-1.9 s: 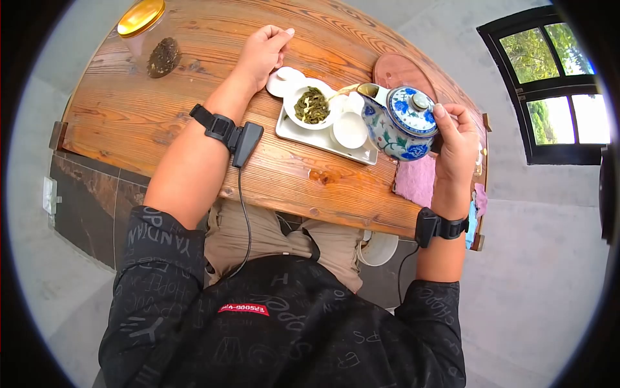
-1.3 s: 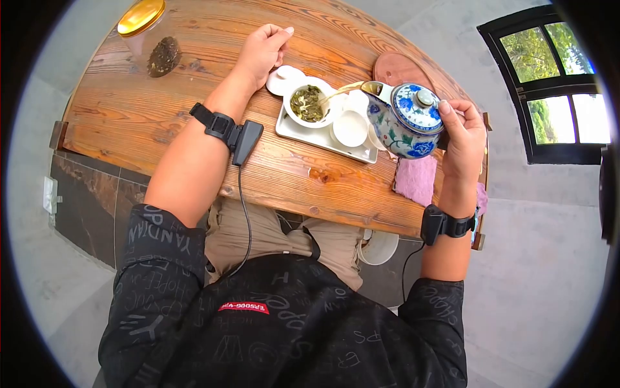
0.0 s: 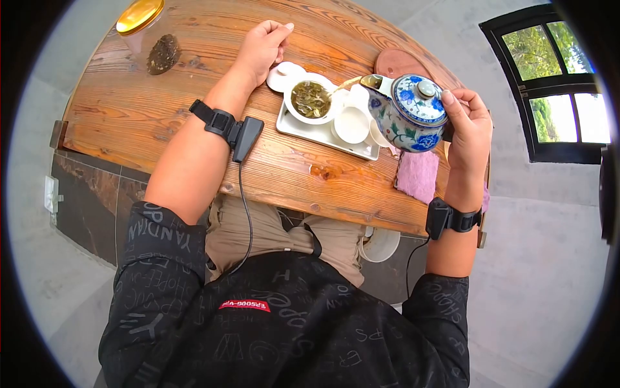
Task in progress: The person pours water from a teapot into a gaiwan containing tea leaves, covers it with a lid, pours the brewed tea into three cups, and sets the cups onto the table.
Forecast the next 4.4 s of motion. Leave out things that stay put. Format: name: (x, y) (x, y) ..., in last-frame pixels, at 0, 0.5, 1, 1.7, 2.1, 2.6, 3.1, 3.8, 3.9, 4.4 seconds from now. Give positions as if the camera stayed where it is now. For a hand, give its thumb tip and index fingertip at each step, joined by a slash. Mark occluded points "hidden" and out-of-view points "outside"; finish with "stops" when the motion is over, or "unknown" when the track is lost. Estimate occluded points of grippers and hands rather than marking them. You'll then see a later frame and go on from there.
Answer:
blue and white floral teapot: (407, 113) (404, 112) (424, 93) (421, 98) stops
white gaiwan lid: (284, 77) (284, 77) (284, 77) (284, 77) (284, 77) (284, 77) (289, 73) (289, 64) (301, 81) (312, 98)
left hand: (291, 25)/(285, 35) (292, 25)/(285, 35) (291, 25)/(283, 36) (292, 26)/(286, 34) (294, 26)/(287, 35) (297, 31)/(290, 36) (291, 77)/(300, 65) (295, 62)/(295, 48) (305, 79)/(309, 60) (314, 102)/(322, 84)
right hand: (446, 92)/(447, 93) (440, 88)/(443, 90) (467, 96)/(460, 100) (453, 102)/(448, 111) (453, 104)/(448, 110) (453, 103)/(444, 108) stops

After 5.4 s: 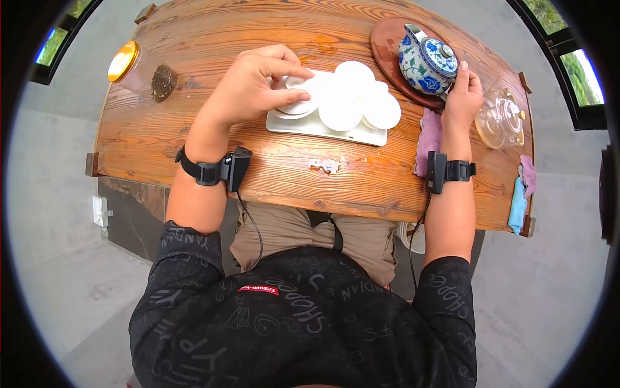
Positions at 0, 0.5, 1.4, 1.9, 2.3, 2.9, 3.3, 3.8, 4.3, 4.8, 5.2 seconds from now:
white gaiwan lid: (298, 94) (292, 94) (296, 94) (294, 94) (293, 93) (292, 93) (292, 91) (292, 91) (288, 90) (307, 100) (324, 100)
white gaiwan bowl: (295, 99) (295, 99) (295, 99) (295, 99) (295, 99) (295, 99) (290, 95) (290, 95) (286, 95) (303, 105) (317, 104)
left hand: (306, 96)/(310, 77) (300, 95)/(304, 78) (303, 95)/(307, 79) (300, 96)/(304, 79) (297, 97)/(294, 72) (287, 122)/(291, 71) (298, 127)/(292, 84) (292, 115)/(290, 84) (290, 115)/(286, 82) (302, 128)/(312, 90) (312, 124)/(330, 87)

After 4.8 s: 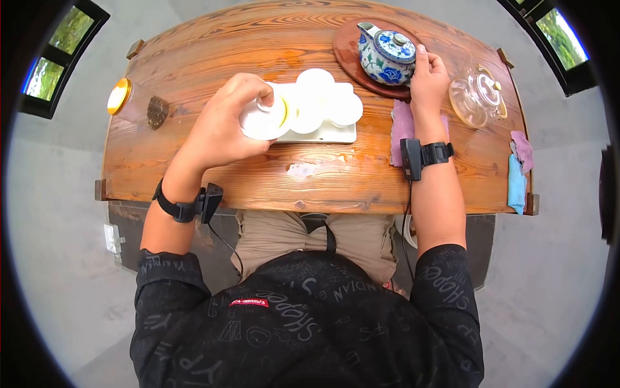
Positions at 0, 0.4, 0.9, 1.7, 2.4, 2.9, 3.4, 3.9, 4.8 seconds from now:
white gaiwan lid: (264, 110) (278, 107) (280, 102) (294, 75) (299, 68) (306, 68) (325, 82) (336, 97) (347, 95)
white gaiwan bowl: (266, 115) (284, 113) (287, 107) (304, 82) (311, 77) (315, 76) (337, 90) (348, 108) (356, 107)
left hand: (265, 135)/(266, 100) (272, 130)/(280, 95) (286, 126)/(279, 93) (294, 96)/(299, 62) (293, 84)/(308, 54) (306, 90)/(308, 58) (313, 100)/(334, 67) (317, 110)/(351, 85) (327, 98)/(366, 82)

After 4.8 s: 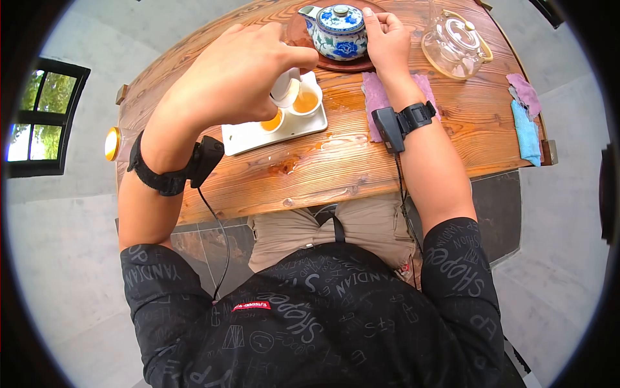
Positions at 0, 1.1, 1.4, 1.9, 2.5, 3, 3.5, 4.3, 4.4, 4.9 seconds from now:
white gaiwan lid: (284, 86) (280, 93) (260, 105) (253, 116) (252, 115) (261, 84) (262, 81) (257, 75) (253, 75) (217, 98)
white gaiwan bowl: (287, 96) (282, 101) (261, 112) (255, 122) (254, 121) (260, 90) (260, 89) (256, 81) (253, 83) (220, 102)
left hand: (266, 96)/(297, 67) (261, 99)/(293, 73) (236, 109)/(270, 83) (230, 121)/(260, 98) (229, 118)/(260, 96) (239, 87)/(271, 64) (239, 80)/(274, 63) (240, 77)/(268, 51) (236, 84)/(260, 56) (229, 112)/(210, 90)

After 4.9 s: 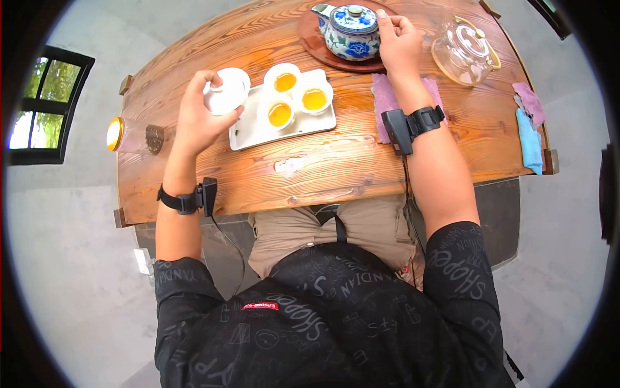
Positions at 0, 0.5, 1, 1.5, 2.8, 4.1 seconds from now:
blue and white floral teapot: (351, 33) (347, 32) (347, 32) (345, 31) (276, 41) (276, 41)
white gaiwan lid: (226, 91) (235, 101) stops
white gaiwan bowl: (229, 95) (239, 105) stops
left hand: (237, 106)/(219, 83) (247, 117)/(228, 97) (248, 119)/(228, 98) (215, 82)/(211, 77) (190, 75)/(193, 85) (193, 74)/(196, 84)
right hand: (379, 12)/(379, 22) (378, 11)/(379, 21) (380, 12)/(380, 21) (380, 12)/(380, 23) (270, 108)/(261, 71) (281, 130)/(259, 101)

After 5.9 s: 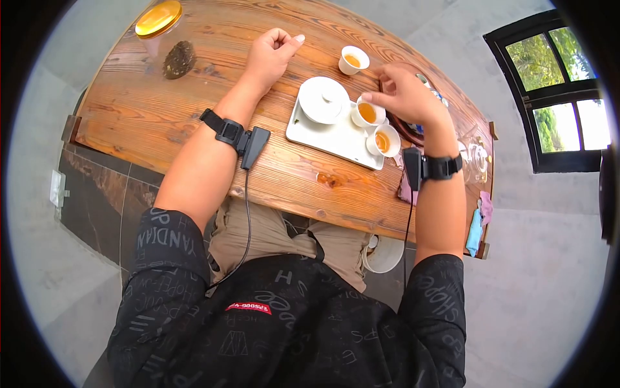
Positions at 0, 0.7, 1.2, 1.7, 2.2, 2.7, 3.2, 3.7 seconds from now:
small white teacup: (367, 113) (374, 106) (414, 149) (418, 160) (416, 158) (424, 160) (436, 164) (436, 164)
small white teacup: (383, 142) (383, 142) (383, 142) (383, 142) (383, 142) (386, 142) (382, 147) (336, 178)
right hand: (366, 98)/(378, 72) (370, 115)/(376, 92) (403, 155)/(411, 124) (412, 163)/(421, 142) (405, 163)/(418, 140) (380, 154)/(399, 121) (377, 158)/(392, 125) (336, 191)/(341, 155)

